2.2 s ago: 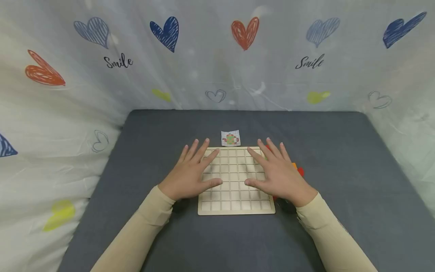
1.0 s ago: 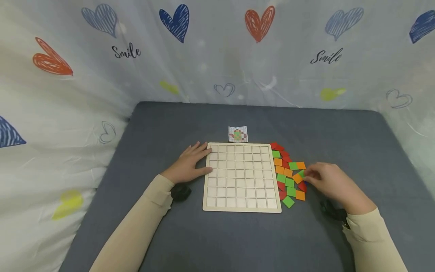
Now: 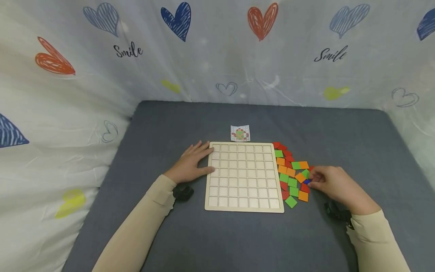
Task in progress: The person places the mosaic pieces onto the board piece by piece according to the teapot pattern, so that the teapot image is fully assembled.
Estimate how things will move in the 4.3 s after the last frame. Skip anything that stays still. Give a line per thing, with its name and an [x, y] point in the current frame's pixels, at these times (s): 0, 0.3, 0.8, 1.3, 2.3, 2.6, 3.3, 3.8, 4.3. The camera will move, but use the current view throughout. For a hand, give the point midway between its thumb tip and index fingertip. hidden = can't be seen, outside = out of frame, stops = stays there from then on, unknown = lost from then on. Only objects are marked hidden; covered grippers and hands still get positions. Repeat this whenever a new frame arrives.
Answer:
blue semicircle tile: [307, 181] [307, 181] [307, 182] [305, 171] [249, 144] [241, 144] [240, 149] stops
right hand: [307, 185] [306, 184] [306, 187] [304, 176] [249, 145] [241, 145] [240, 150] [241, 148] [251, 147]

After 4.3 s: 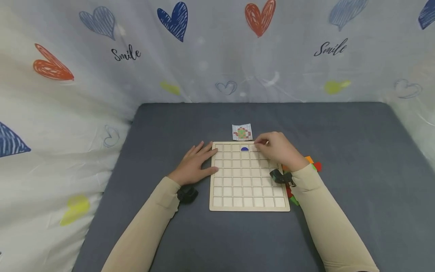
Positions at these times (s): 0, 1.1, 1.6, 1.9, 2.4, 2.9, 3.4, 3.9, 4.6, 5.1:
orange square tile: hidden [282, 159] [284, 159] [283, 159] [281, 155] [260, 150] [245, 153] stops
right hand: [253, 146] [281, 160] [282, 161] [283, 160] [280, 156] [260, 151] [246, 152] [244, 154] [243, 154] [250, 148]

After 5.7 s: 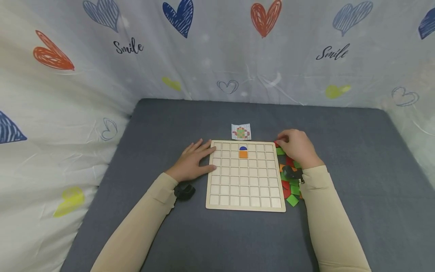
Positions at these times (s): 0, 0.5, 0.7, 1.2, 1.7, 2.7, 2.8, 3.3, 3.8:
red quarter-circle tile: [278, 144] [278, 143] [279, 143] [278, 141] [274, 138] [256, 149] [255, 150] [252, 153] [251, 154]
right hand: [275, 140] [277, 142] [277, 144] [277, 140] [272, 140] [253, 150] [252, 151] [249, 154] [248, 154]

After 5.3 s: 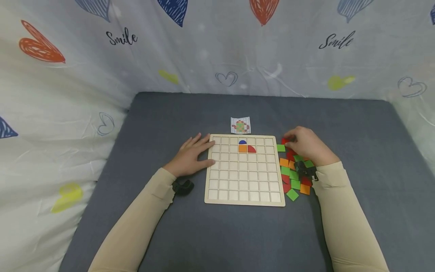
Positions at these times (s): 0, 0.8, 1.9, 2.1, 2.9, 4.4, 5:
red quarter-circle tile: [285, 141] [282, 141] [274, 137] [269, 140] [243, 143] [234, 149] [233, 148]
right hand: [283, 142] [279, 142] [270, 139] [265, 143] [241, 145] [230, 148] [243, 145]

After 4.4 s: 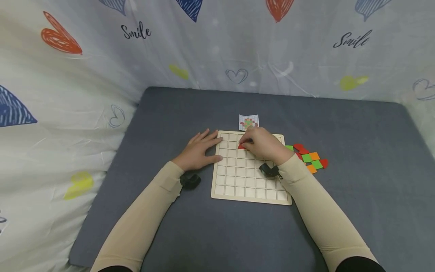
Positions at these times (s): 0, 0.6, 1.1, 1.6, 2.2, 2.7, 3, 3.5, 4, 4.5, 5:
green square tile: [290, 148] hidden hidden [289, 149] [290, 149] [282, 147] [273, 145] [262, 150] [259, 154] stops
right hand: [238, 146] [251, 143] [275, 144] [285, 150] [287, 150] [281, 148] [271, 146] [261, 150] [258, 153] stops

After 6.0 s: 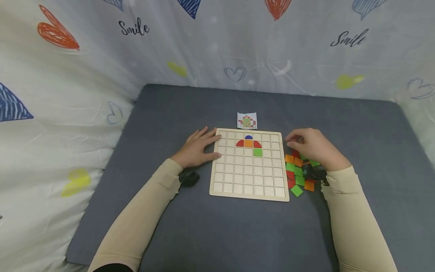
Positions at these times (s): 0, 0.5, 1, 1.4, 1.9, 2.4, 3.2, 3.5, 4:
green square tile: hidden hidden [304, 155] [305, 154] [294, 146] [269, 139] [249, 149] stops
right hand: [285, 144] [296, 153] [301, 156] [301, 155] [292, 147] [268, 139] [248, 149] stops

